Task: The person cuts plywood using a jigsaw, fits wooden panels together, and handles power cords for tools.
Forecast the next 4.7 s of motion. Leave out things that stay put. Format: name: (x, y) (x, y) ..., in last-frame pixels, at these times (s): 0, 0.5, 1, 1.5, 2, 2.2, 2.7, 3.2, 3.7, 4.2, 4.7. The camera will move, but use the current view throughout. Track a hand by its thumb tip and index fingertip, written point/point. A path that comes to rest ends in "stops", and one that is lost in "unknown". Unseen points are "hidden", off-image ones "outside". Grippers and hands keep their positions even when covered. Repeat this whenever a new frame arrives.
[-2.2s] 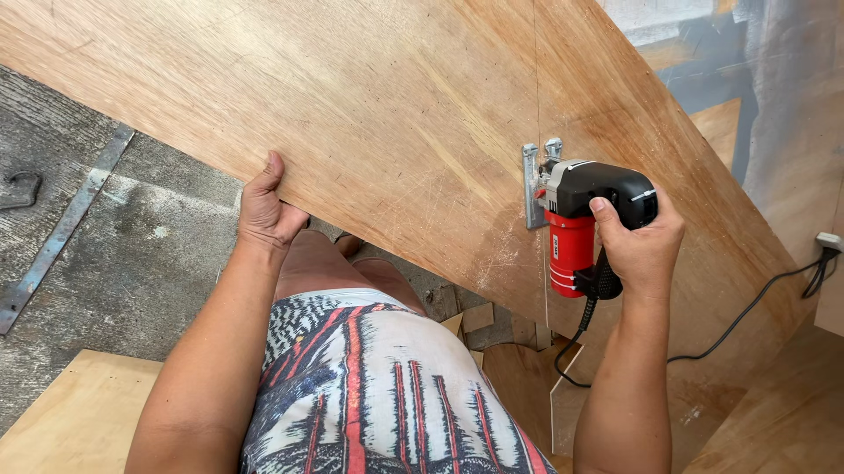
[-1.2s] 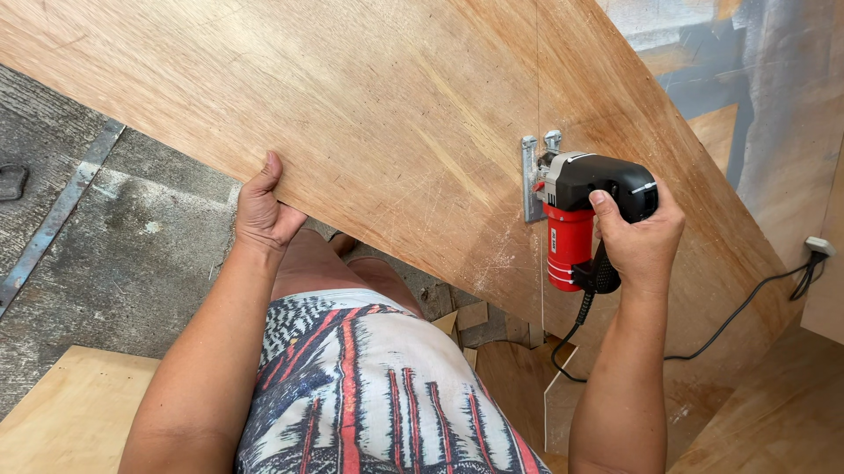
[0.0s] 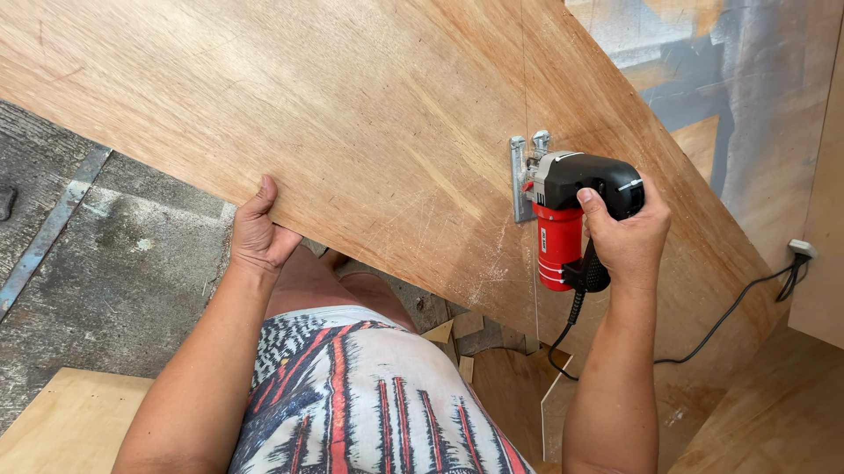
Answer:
red and black jigsaw: (566, 203) (562, 205) (567, 192) (571, 186) (568, 178) (570, 178) (568, 188) (570, 192) (575, 190) (573, 182) (568, 182)
long trapezoid plywood piece: (277, 95) (267, 116) (273, 123) (277, 126) (273, 125) (274, 124) (273, 122) (273, 111) (278, 108) (271, 107) (268, 116)
black power cord: (719, 323) (721, 312) (734, 298) (742, 292) (740, 287) (740, 290) (728, 308) (720, 323) (720, 326) (722, 322) (723, 319)
left hand: (273, 178)/(282, 161) (271, 213)/(273, 193) (280, 217)/(285, 200) (284, 220)/(290, 203) (283, 220)/(289, 202) (286, 221)/(290, 202) (291, 223)/(294, 204) (291, 217)/(293, 197) (295, 216)/(297, 197) (292, 220)/(294, 199) (294, 234)/(296, 214)
right hand: (585, 191)/(605, 185) (580, 196)/(602, 187) (591, 184)/(614, 170) (593, 175)/(616, 162) (592, 166)/(616, 154) (594, 166)/(617, 152) (591, 175)/(612, 163) (590, 179)/(611, 171) (599, 174)/(620, 169) (601, 166)/(622, 159) (594, 168)/(617, 156)

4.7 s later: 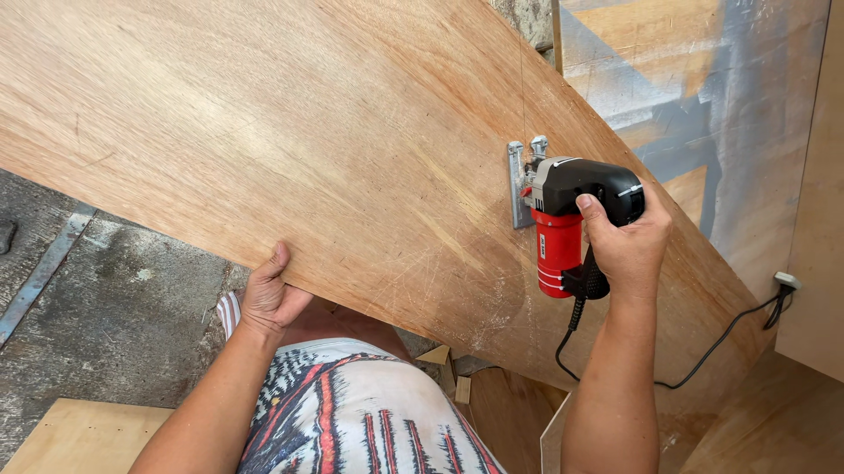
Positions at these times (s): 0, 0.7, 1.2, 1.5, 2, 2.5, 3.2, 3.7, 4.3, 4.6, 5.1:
red and black jigsaw: (564, 208) (566, 203) (575, 197) (577, 189) (579, 188) (574, 193) (578, 193) (578, 182) (567, 178) (551, 184) (537, 182)
long trapezoid plywood piece: (273, 132) (275, 146) (281, 148) (279, 147) (281, 150) (286, 174) (289, 176) (288, 172) (278, 175) (276, 178) (269, 177)
black power cord: (712, 346) (721, 338) (730, 335) (732, 330) (742, 336) (747, 334) (746, 342) (750, 338) (814, 361) (820, 391) (817, 413)
left hand: (292, 248)/(294, 228) (299, 263)/(303, 242) (305, 264)/(309, 242) (307, 265)/(309, 242) (311, 271)/(313, 249) (311, 292)/(315, 270) (317, 296)/(324, 274) (317, 296)/(325, 275) (294, 299)/(303, 278) (290, 299)/(299, 279) (273, 285)/(283, 266)
right hand: (590, 196)/(611, 186) (592, 191)/(616, 176) (603, 181)/(629, 166) (610, 171)/(636, 156) (610, 168)/(635, 150) (590, 177)/(618, 159) (594, 179)/(625, 157) (594, 165)/(624, 147) (578, 154)/(598, 139) (550, 159)/(570, 151) (530, 156)/(554, 123)

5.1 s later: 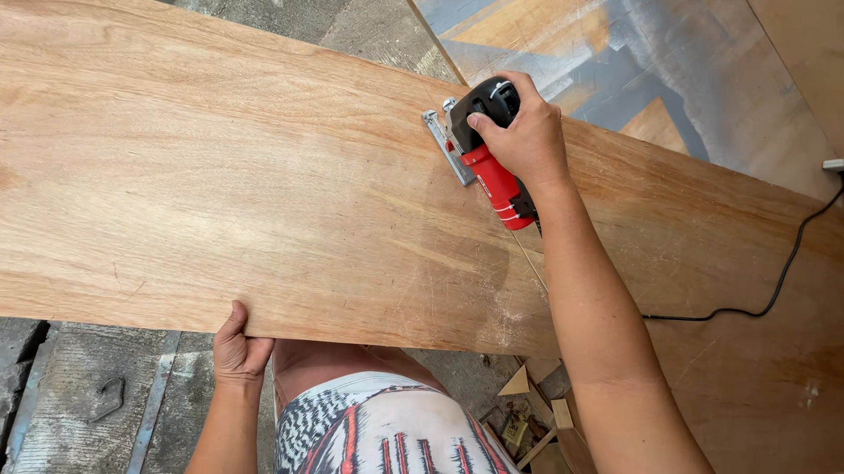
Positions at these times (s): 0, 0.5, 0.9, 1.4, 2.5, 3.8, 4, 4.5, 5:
red and black jigsaw: (485, 147) (513, 182) (536, 173) (539, 175) (534, 157) (528, 151) (530, 152) (528, 150) (544, 165)
long trapezoid plywood piece: (211, 191) (189, 195) (188, 156) (193, 148) (205, 179) (204, 187) (209, 188) (204, 187) (226, 180)
black power cord: (765, 309) (704, 317) (693, 322) (689, 328) (716, 292) (708, 283) (711, 282) (703, 287) (707, 310)
left hand: (239, 302)/(246, 281) (245, 343)/(247, 313) (246, 320)/(245, 288) (243, 309)/(241, 280) (271, 326)/(263, 297) (279, 338)/(271, 309) (282, 340)/(274, 310) (278, 342)/(273, 312) (286, 340)/(279, 308)
right hand: (474, 123)/(491, 86) (517, 170)/(542, 133) (551, 163)/(580, 129) (552, 166)/(583, 133) (544, 144)/(573, 108) (541, 137)/(571, 99) (544, 137)/(573, 100) (542, 138)/(569, 101) (558, 152)/(588, 121)

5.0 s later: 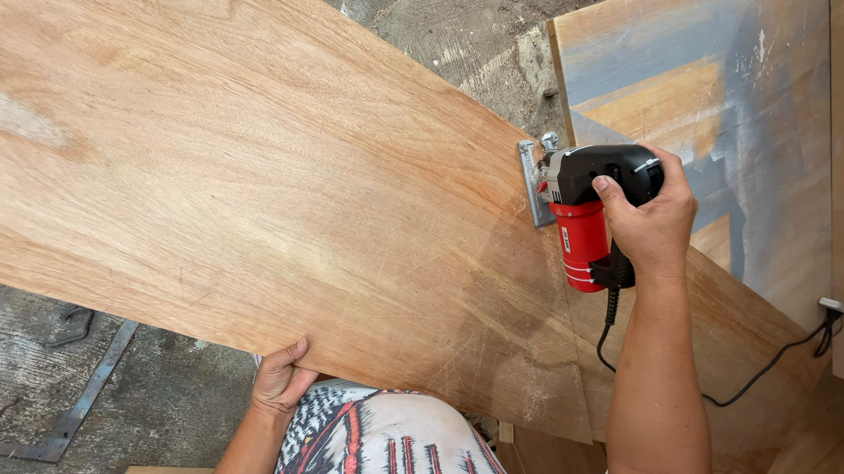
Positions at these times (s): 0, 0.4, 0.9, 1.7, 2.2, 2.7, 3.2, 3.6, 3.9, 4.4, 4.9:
red and black jigsaw: (585, 199) (591, 208) (589, 216) (530, 231) (456, 315) (482, 274) (490, 257) (496, 270) (490, 283) stops
long trapezoid plywood piece: (270, 188) (281, 188) (276, 179) (186, 225) outside outside outside outside outside outside outside
black power cord: (762, 374) (767, 396) (743, 409) (694, 445) (643, 321) (569, 208) (576, 193) (577, 326) stops
left hand: (308, 348)/(306, 315) (319, 355)/(316, 318) (307, 354)/(305, 316) (202, 433)/(204, 388) outside outside outside outside outside outside outside
right hand: (602, 186)/(637, 157) (607, 194)/(642, 167) (607, 203)/(640, 178) (545, 211)/(572, 189) (467, 285)/(475, 273) (488, 233)/(497, 231) (500, 214)/(503, 224) (530, 254)/(537, 245) (563, 337)/(548, 314) outside outside

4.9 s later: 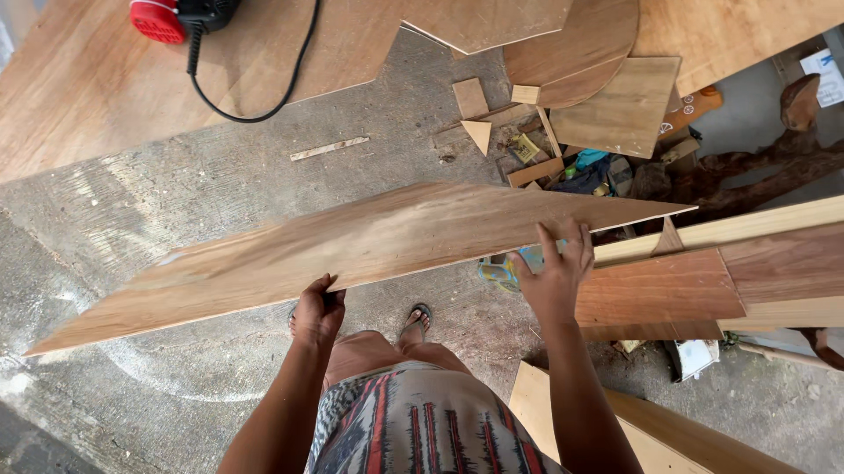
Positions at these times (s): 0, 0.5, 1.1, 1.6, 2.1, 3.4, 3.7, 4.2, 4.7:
long trapezoid plywood piece: (359, 248) (523, 225) (689, 106) outside outside (666, 142) stops
left hand: (327, 273)/(331, 274) (444, 241)/(443, 241) (543, 157)/(552, 159) (661, 113)/(683, 116) (709, 70)/(710, 94) (552, 74)/(547, 95) (496, 94)/(493, 105) (381, 181)/(382, 188) (354, 127)/(353, 125)
right hand: (513, 261)/(540, 236) (790, 218)/(800, 218) outside outside outside (570, 105)/(569, 103) (524, 71)/(505, 72) (382, 90)/(374, 71) (366, 21)/(355, 3)

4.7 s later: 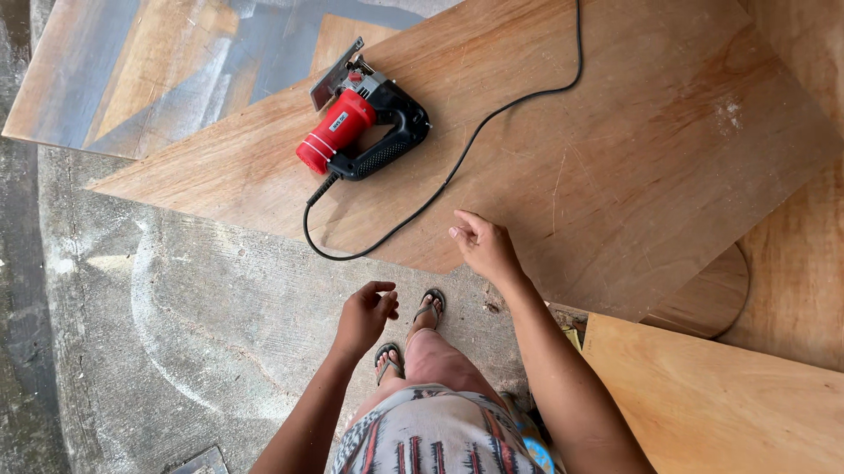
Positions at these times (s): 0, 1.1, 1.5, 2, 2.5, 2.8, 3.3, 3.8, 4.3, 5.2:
red and black jigsaw: (361, 118) (361, 115) (362, 114) (355, 119) (336, 113) (291, 89) (213, 40) stops
large notched plywood sheet: (547, 151) (547, 151) (547, 151) (547, 151) (547, 151) (547, 151) (547, 151) (547, 151) (547, 151) (492, 160)
black power cord: (480, 125) (459, 89) (437, 79) (446, 81) (439, 75) (404, 70) (350, 66) (362, 73) (367, 90) (367, 90)
left hand: (394, 301)/(397, 294) (365, 196)/(367, 153) (370, 187)/(378, 142) (352, 180)/(371, 140) (329, 181)/(350, 138) (298, 153)/(310, 106) (244, 102)/(235, 50) (262, 122)/(256, 83) (293, 199)/(296, 180) (385, 256)/(392, 247)
right hand: (452, 237)/(454, 216) (416, 145)/(442, 136) (398, 144)/(414, 134) (389, 160)/(412, 149) (374, 166)/(405, 145) (350, 145)/(379, 119) (307, 125)/(335, 93) (311, 144)/(322, 129) (335, 174)/(341, 158) (496, 249)/(495, 244)

